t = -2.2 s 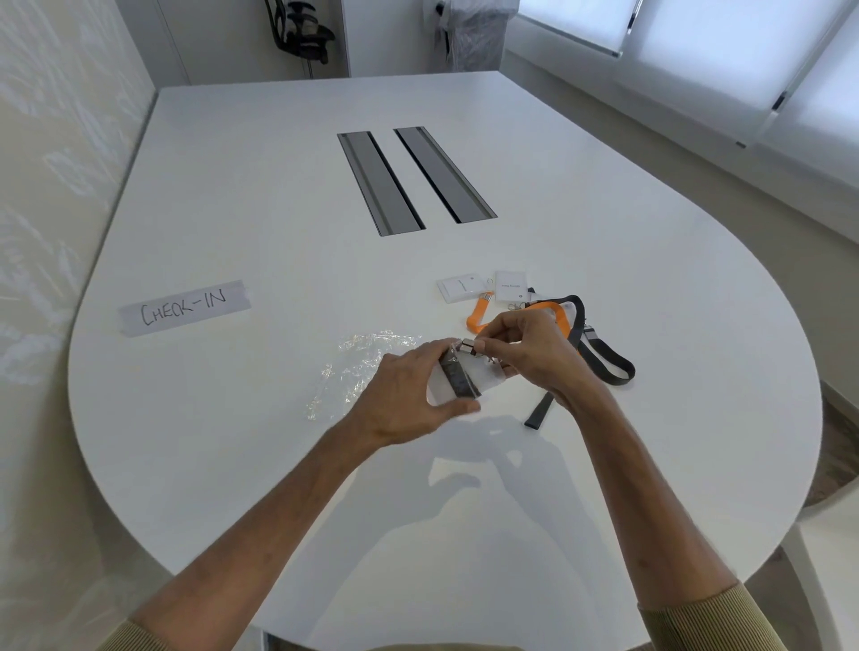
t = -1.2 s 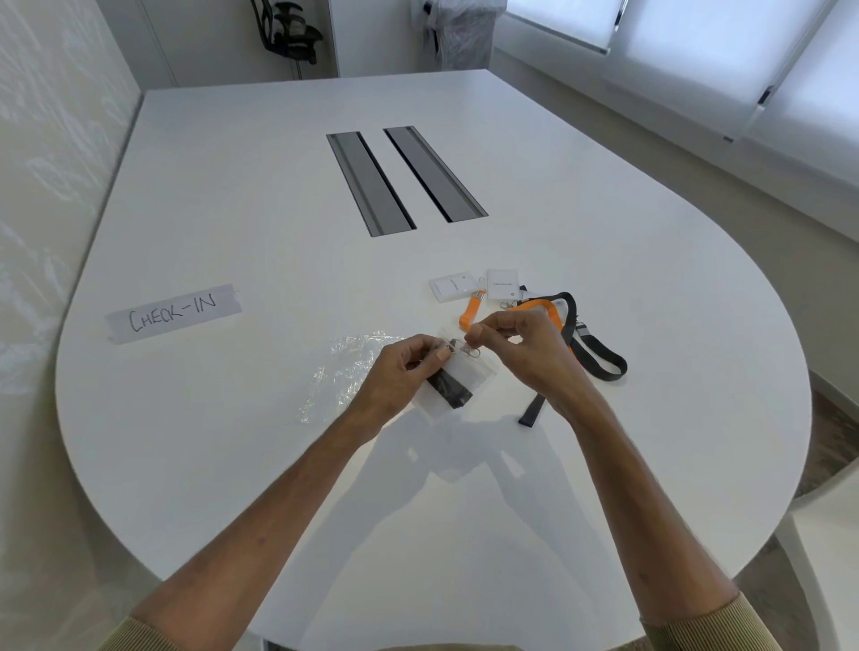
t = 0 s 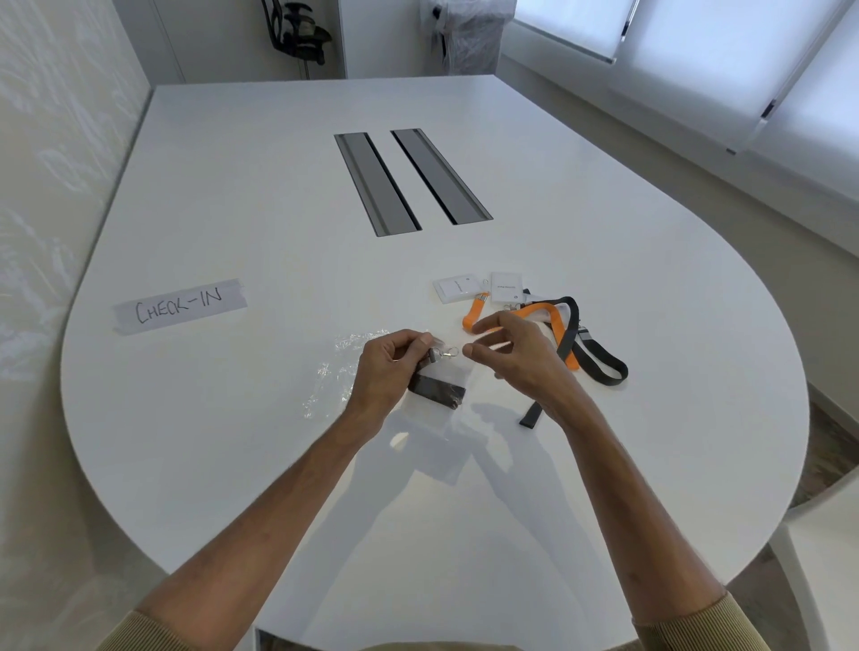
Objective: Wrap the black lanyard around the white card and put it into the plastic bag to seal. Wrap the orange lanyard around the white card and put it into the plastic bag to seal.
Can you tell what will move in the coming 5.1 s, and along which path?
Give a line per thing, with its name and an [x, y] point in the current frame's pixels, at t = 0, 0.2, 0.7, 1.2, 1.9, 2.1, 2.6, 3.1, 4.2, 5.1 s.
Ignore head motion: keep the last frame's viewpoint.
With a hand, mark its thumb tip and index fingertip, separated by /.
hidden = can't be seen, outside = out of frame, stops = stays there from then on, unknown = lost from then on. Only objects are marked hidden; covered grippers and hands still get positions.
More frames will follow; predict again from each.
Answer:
clear bag with black lanyard card: [438, 385] [436, 383] [464, 363] [455, 363] [401, 325] [380, 306] [344, 285] [335, 287] stops
left hand: [425, 336]/[438, 346] [421, 334]/[436, 345] [480, 384]/[448, 335] [441, 369]/[443, 344] [380, 323]/[374, 317] [353, 317]/[350, 307] [320, 290]/[317, 281] [312, 294]/[305, 280] [430, 316]/[430, 296] [455, 311]/[444, 284]
right hand: [466, 346]/[474, 343] [470, 348]/[476, 358] [474, 332]/[477, 344] [483, 307]/[473, 324] [419, 325]/[423, 324] [397, 304]/[403, 303] [361, 284]/[365, 287] [355, 286]/[358, 278] [464, 327]/[459, 310] [473, 320]/[481, 340]

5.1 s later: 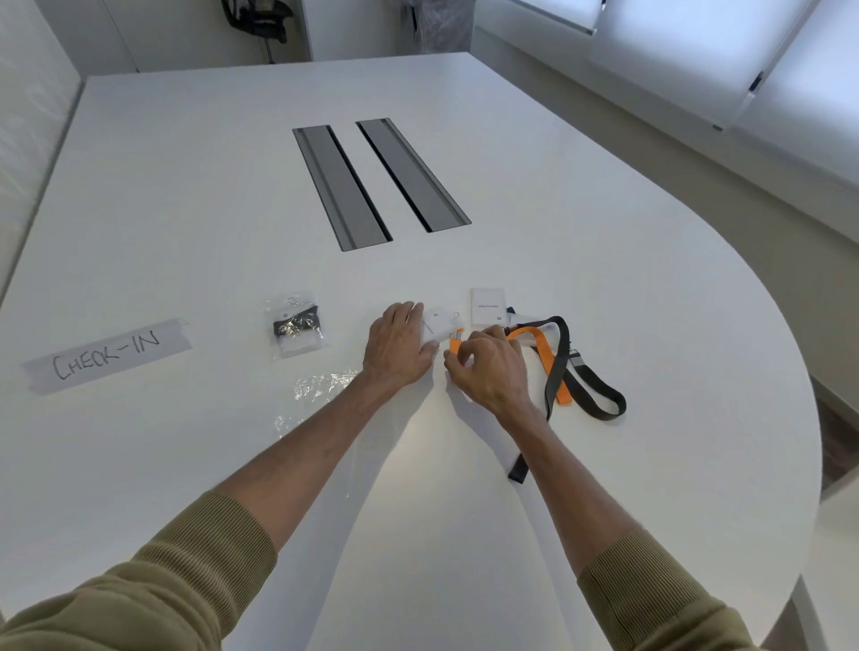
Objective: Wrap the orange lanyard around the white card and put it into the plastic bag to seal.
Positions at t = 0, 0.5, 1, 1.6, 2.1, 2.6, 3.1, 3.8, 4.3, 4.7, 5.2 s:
white card with orange lanyard: [440, 323] [437, 317] [438, 297] [396, 302] [377, 298] [395, 324] [424, 368] [466, 409] [481, 418] [474, 378] [433, 349]
left hand: [432, 342]/[418, 310] [434, 336]/[414, 296] [438, 330]/[418, 286] [395, 361]/[389, 318] [358, 341]/[361, 319] [383, 355]/[376, 337] [419, 389]/[419, 376] [460, 405]/[450, 392] [475, 408]/[465, 406] [462, 369]/[453, 369] [404, 343]/[403, 351]
right hand: [451, 353]/[462, 375] [470, 345]/[471, 317] [457, 303]/[443, 304] [422, 324]/[402, 309] [391, 377]/[374, 396] [415, 398]/[410, 420] [419, 393]/[429, 430] [480, 346]/[485, 373] [522, 345]/[504, 326] [484, 424]/[457, 386] [448, 375]/[431, 408]

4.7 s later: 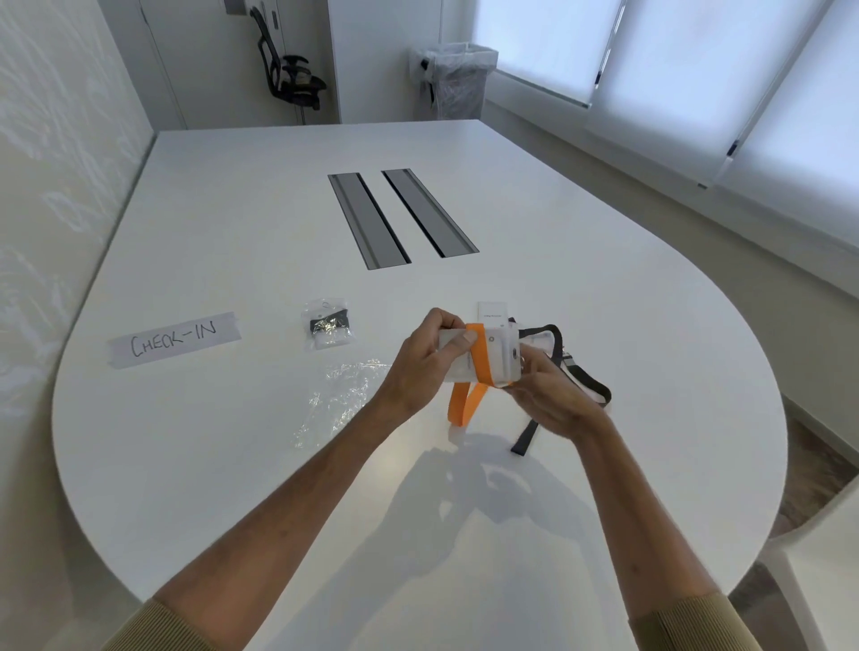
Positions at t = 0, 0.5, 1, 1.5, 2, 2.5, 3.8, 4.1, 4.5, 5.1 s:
white card with orange lanyard: [479, 356] [441, 338] [430, 348] [460, 401] [479, 414] [484, 388] [437, 363] [445, 386] [450, 382] [455, 388]
left hand: [470, 329]/[463, 335] [424, 320]/[423, 331] [420, 349]/[418, 331] [446, 388]/[459, 371] [465, 376]/[470, 388] [465, 363]/[463, 368] [441, 337]/[436, 340] [446, 352]/[444, 359] [456, 364]/[440, 358] [447, 364]/[436, 364]
right hand: [487, 384]/[466, 355] [459, 342]/[444, 373] [457, 361]/[456, 390] [479, 322]/[471, 345] [499, 325]/[491, 337] [527, 338]/[513, 337] [464, 336]/[452, 362] [464, 336]/[454, 354] [485, 312]/[474, 334] [462, 368]/[455, 363]

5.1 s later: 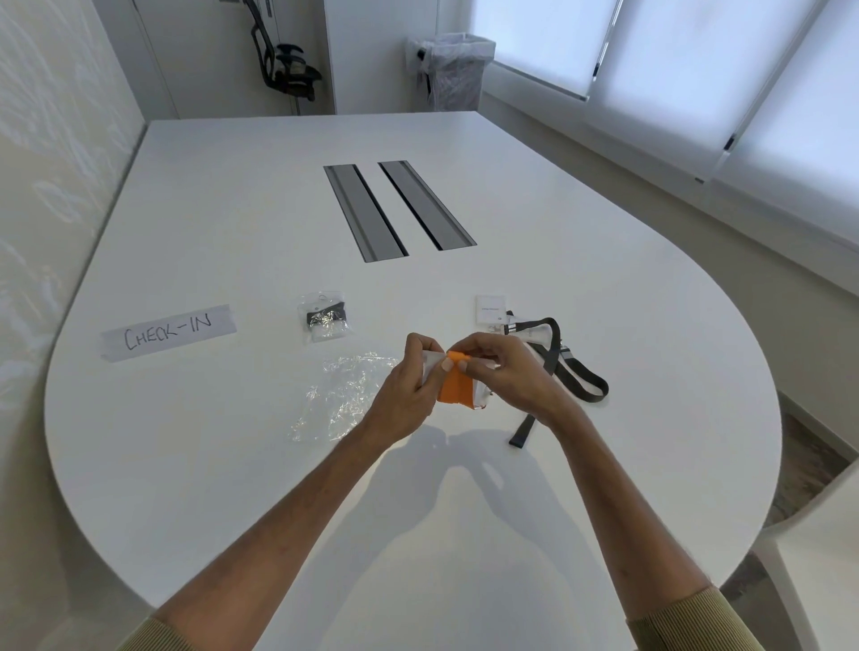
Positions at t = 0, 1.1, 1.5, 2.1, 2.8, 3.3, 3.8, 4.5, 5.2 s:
white card with orange lanyard: [456, 380] [471, 426] [465, 427] [448, 430] stops
clear plastic bag: [338, 399] [338, 399] [338, 399] [358, 404] [356, 391] [359, 374] [370, 375] [389, 367] [410, 377]
left hand: [446, 356]/[434, 357] [462, 442]/[451, 399] [456, 438]/[444, 398] [338, 399]/[349, 372] [347, 372]/[349, 375] [343, 376]/[343, 375] [341, 372]/[336, 365] [402, 348]/[391, 353] [406, 366]/[410, 372]
right hand: [461, 360]/[454, 356] [465, 407]/[458, 410] [462, 398]/[457, 400] [378, 399]/[376, 386] [377, 390]/[379, 385] [389, 391]/[393, 394] [411, 360]/[401, 369] [409, 354]/[410, 355] [420, 359]/[420, 368]

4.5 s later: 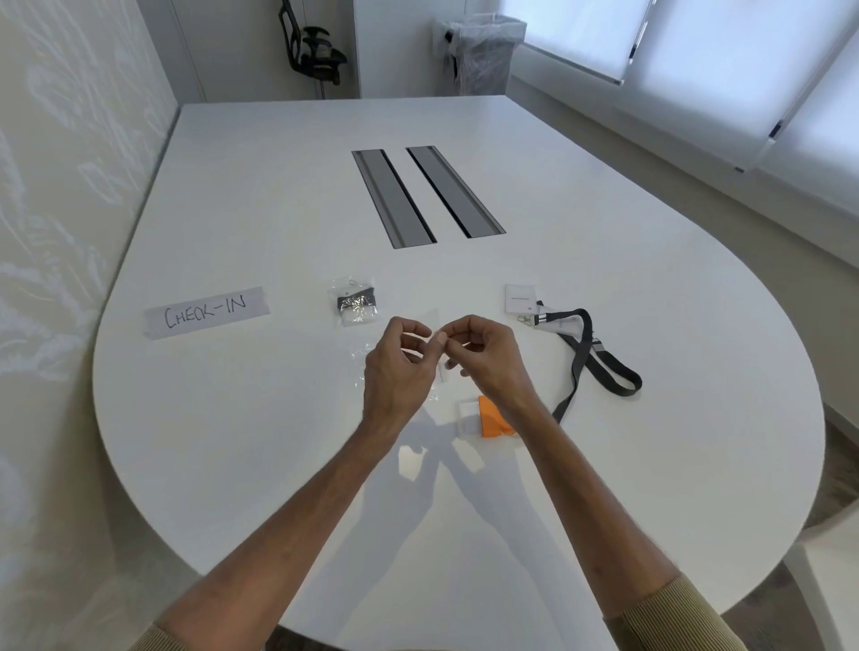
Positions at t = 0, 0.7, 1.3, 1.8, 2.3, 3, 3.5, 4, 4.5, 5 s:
clear plastic bag: [427, 352] [445, 364] [445, 364] [442, 360] [440, 362] [446, 357] [445, 354] [440, 367] stops
left hand: [437, 334]/[425, 339] [439, 353]/[443, 358] [437, 342]/[435, 353] [437, 339]/[433, 350] [435, 345]/[435, 354] [439, 353]/[438, 338] [438, 348]/[439, 331] [453, 396]/[441, 323] [446, 390]/[438, 327] [451, 390]/[433, 321]
right hand: [443, 340]/[443, 341] [454, 345]/[454, 355] [449, 346]/[450, 356] [451, 341]/[451, 349] [445, 347]/[449, 352] [455, 353]/[459, 347] [461, 341]/[457, 345] [460, 339]/[468, 337] [452, 337]/[444, 350] [451, 347]/[442, 350]

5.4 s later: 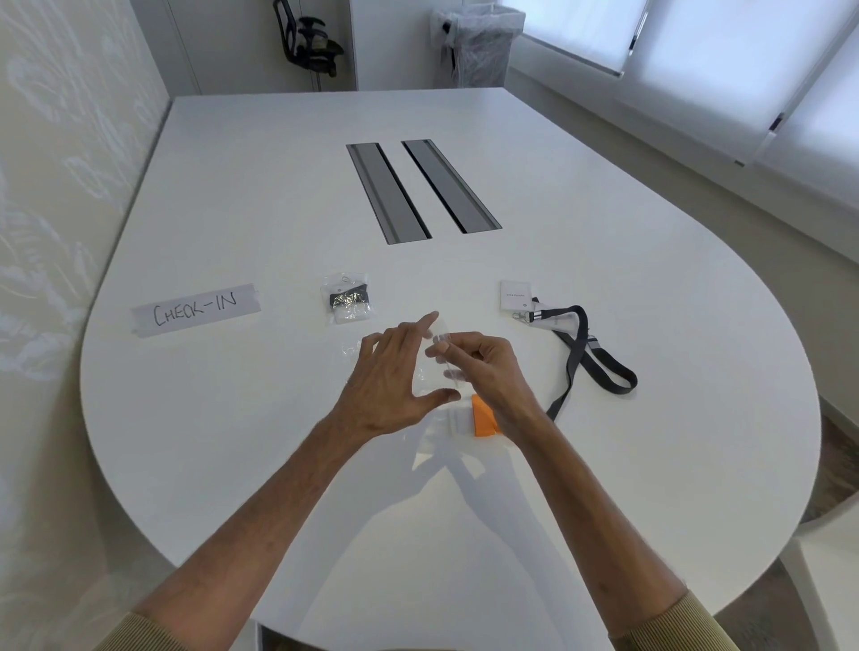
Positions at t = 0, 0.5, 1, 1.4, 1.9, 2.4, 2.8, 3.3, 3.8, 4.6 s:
white card with orange lanyard: [482, 416] [482, 416] [482, 416] [499, 419] [494, 418] [489, 400] [514, 357] [508, 356] [492, 374] [478, 377]
clear plastic bag: [434, 360] [428, 350] [443, 380] [474, 433] [467, 440] [464, 431] [445, 400] [445, 382] stops
left hand: [458, 392]/[432, 314] [446, 372]/[423, 315] [457, 405]/[444, 356] [489, 457]/[483, 406] [486, 463]/[481, 411] [483, 452]/[478, 399] [465, 416]/[451, 371] [463, 404]/[443, 358] [467, 409]/[445, 353] [473, 406]/[444, 348]
right hand: [442, 343]/[433, 351] [465, 332]/[446, 360] [512, 358]/[509, 351] [492, 398]/[497, 375] [483, 413]/[491, 405] [483, 396]/[485, 389] [508, 349]/[510, 339] [500, 343]/[502, 332] [489, 356]/[487, 345] [468, 357]/[477, 326]

